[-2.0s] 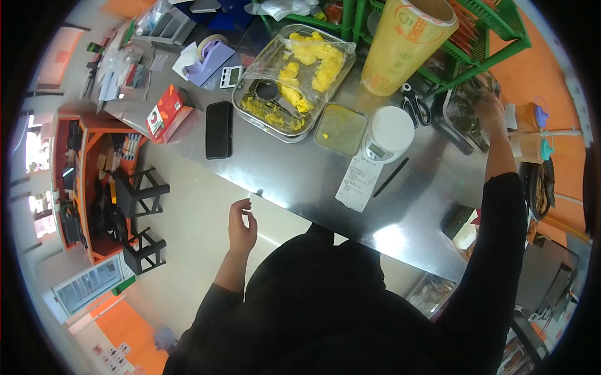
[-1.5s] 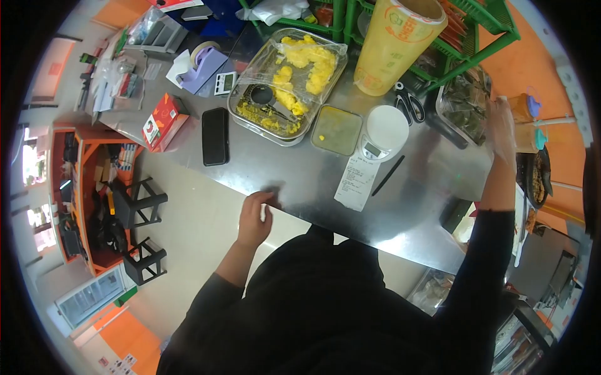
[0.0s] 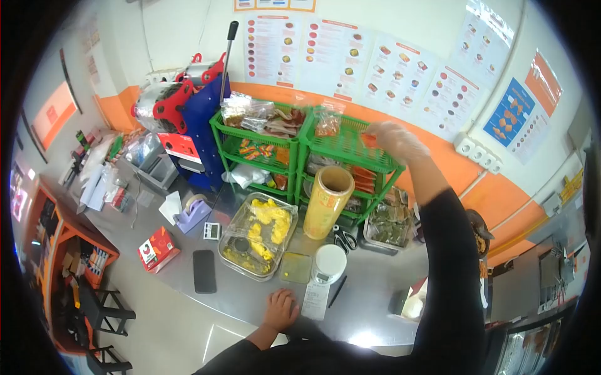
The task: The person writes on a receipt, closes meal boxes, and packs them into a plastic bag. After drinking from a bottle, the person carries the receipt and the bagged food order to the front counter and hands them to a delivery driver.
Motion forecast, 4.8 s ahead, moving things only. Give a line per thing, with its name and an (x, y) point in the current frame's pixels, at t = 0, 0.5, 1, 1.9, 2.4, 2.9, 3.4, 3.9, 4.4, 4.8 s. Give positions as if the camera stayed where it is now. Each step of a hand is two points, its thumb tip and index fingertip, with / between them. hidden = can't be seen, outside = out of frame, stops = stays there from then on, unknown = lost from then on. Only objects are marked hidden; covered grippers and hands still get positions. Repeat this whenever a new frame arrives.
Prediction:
orange sauce packet: (370, 140) (366, 141) (372, 146) (469, 296) (409, 302) stops
black pen: (337, 292) (337, 292) (337, 292) (337, 292) (337, 292) (340, 291) (333, 301) (328, 305) stops
left hand: (297, 304)/(293, 298) (296, 305)/(292, 296) (296, 304)/(293, 296) (297, 302)/(297, 295) (298, 304)/(300, 296) (305, 309)/(305, 295) stops
right hand: (383, 131)/(376, 121) (374, 148)/(376, 142) (381, 143)/(379, 144) (478, 292)/(472, 281) (417, 298)/(425, 292) (336, 291)/(342, 293) (326, 297)/(325, 296) (315, 302)/(316, 303) (319, 301)/(321, 301) (319, 304)/(322, 305)

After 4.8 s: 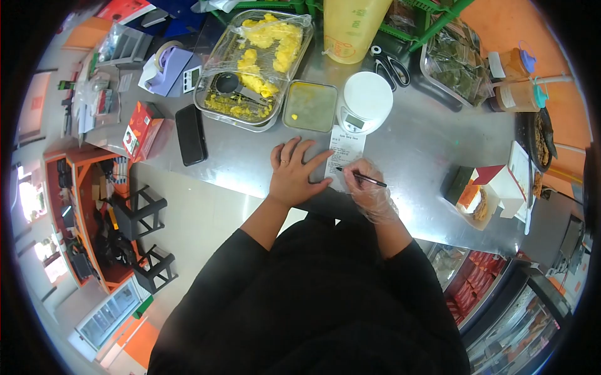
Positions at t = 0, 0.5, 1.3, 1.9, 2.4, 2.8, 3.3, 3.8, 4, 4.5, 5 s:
black pen: (362, 177) (366, 179) (361, 182) (375, 156) (398, 141) stops
clear plastic glove: hidden hidden hidden hidden hidden hidden hidden hidden (473, 174) (434, 106) (435, 102)
left hand: (327, 176)/(331, 151) (328, 177)/(331, 151) (327, 176)/(332, 150) (328, 176)/(330, 151) (329, 178)/(330, 153) (465, 241)/(480, 195) (474, 198)/(475, 165) (483, 211)/(489, 183) (489, 181)/(490, 150) (449, 116)/(429, 77) (468, 186)/(466, 170)
right hand: (347, 168)/(351, 169) (351, 169)/(353, 169) (344, 176)/(347, 176) (358, 153)/(360, 153) (402, 142)/(404, 156) (510, 104)/(500, 105) (511, 147)/(504, 144) (501, 206)/(534, 180) (468, 226)/(471, 199) (513, 223)/(520, 212) (502, 223)/(501, 203)

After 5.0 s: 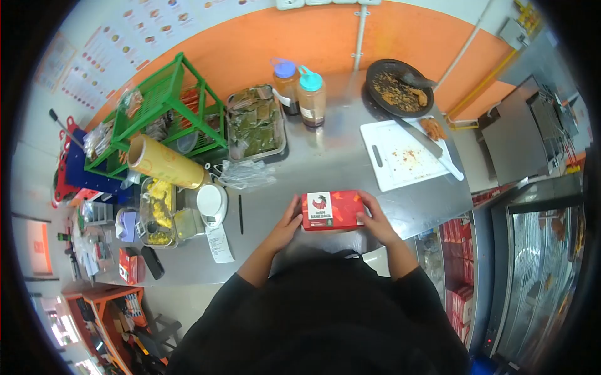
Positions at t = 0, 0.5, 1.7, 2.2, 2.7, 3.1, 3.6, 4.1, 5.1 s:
red meal box: (332, 211) (336, 216) (334, 217) (180, 328) (127, 339) (99, 318) (96, 281) (91, 269) (85, 271)
red meal box: (131, 265) (131, 265) (131, 265) (131, 265) (131, 265) (121, 257) (108, 254) stops
left hand: (298, 210)/(300, 197) (303, 206)/(305, 208) (326, 228)/(328, 212) (208, 324)/(195, 310) (151, 338)/(143, 333) (123, 317)/(117, 315) (122, 284)/(117, 276) (120, 275)/(114, 270) (121, 274)/(115, 269)
right hand: (360, 210)/(356, 194) (366, 201)/(359, 203) (346, 224)/(341, 202) (218, 312)/(201, 296) (139, 282)/(143, 273) (122, 258)/(125, 256) (131, 246)/(134, 241) (125, 229)/(131, 227) (124, 271)/(124, 266)

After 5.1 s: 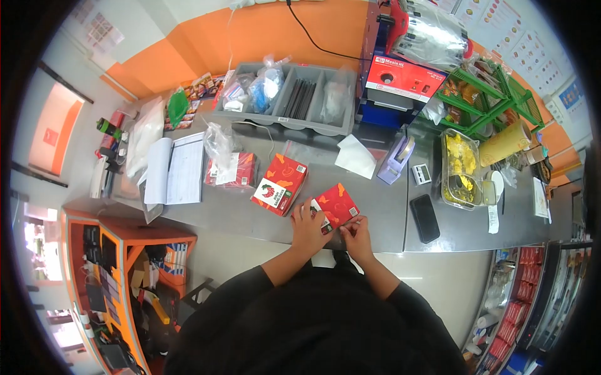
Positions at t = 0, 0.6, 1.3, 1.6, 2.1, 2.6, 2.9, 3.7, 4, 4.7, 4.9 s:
white paper receipt: (493, 218) (493, 218) (493, 218) (493, 218) (493, 218) (493, 218) (493, 218) (493, 218) (487, 220) (326, 213) (323, 215)
red meal box: (280, 185) (280, 185) (282, 179) (282, 178) (327, 195) (338, 199) (337, 198) (329, 208) (324, 208) (334, 205) (334, 205)
left hand: (329, 229)/(322, 216) (330, 229)/(323, 214) (294, 198)/(261, 168) (295, 193)/(261, 169) (332, 217)/(302, 182) (340, 218)/(318, 189) (340, 218)/(319, 190) (334, 228)/(320, 191) (335, 232)/(315, 194) (313, 223)/(307, 213) (321, 224)/(307, 209)
right hand: (342, 225)/(352, 217) (342, 221)/(352, 217) (392, 163)/(393, 163) (387, 174)/(384, 177) (382, 176)/(379, 179) (349, 216)/(362, 203) (347, 212)/(360, 207) (455, 200)/(467, 193) (487, 216)/(497, 212) (333, 219)/(327, 207) (331, 221)/(324, 203)

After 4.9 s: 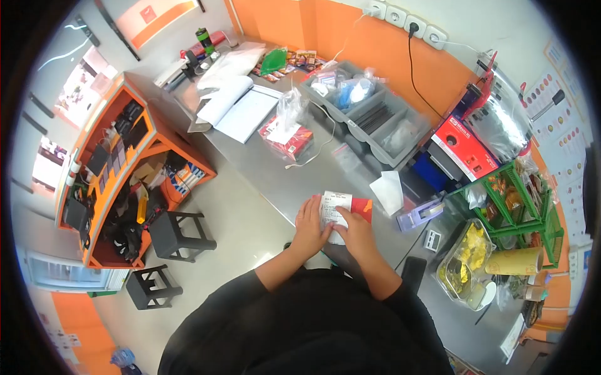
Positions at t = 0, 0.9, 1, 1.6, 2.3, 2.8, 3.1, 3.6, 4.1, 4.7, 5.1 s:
clear plastic bag: hidden hidden hidden hidden hidden hidden hidden hidden hidden (232, 64) (151, 126)
left hand: (329, 220)/(327, 200) (331, 230)/(335, 210) (330, 230)/(335, 210) (331, 231)/(334, 211) (331, 231)/(335, 201) (331, 233)/(333, 203) (276, 232)/(269, 211) (210, 271)/(217, 274) (165, 225)/(175, 228) (151, 176)/(155, 181) (137, 119)/(151, 117)
right hand: (338, 223)/(343, 204) (404, 220)/(399, 221) (403, 218)/(398, 220) (371, 185)/(365, 163) (337, 195)/(315, 181) (346, 189)/(337, 173) (365, 178)/(362, 166) (261, 140)/(267, 121) (228, 65)/(235, 61) (238, 37)/(240, 32) (154, 138)/(149, 139)

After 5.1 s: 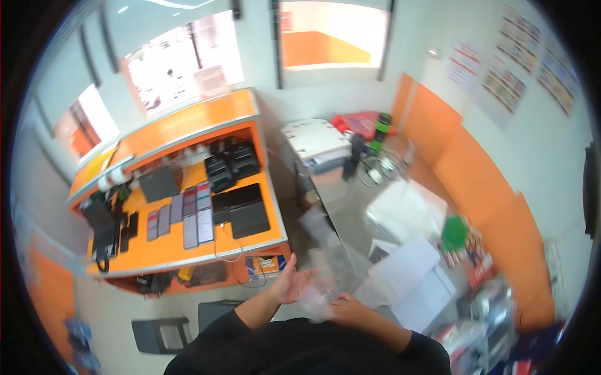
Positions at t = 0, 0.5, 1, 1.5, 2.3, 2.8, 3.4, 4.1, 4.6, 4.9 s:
clear plastic bag: (324, 284) (339, 357) outside outside outside outside outside outside outside outside
left hand: (297, 253)/(327, 266) (340, 329)/(343, 332) outside outside outside outside outside outside outside outside
right hand: (330, 315)/(322, 311) outside outside outside outside outside outside outside outside outside

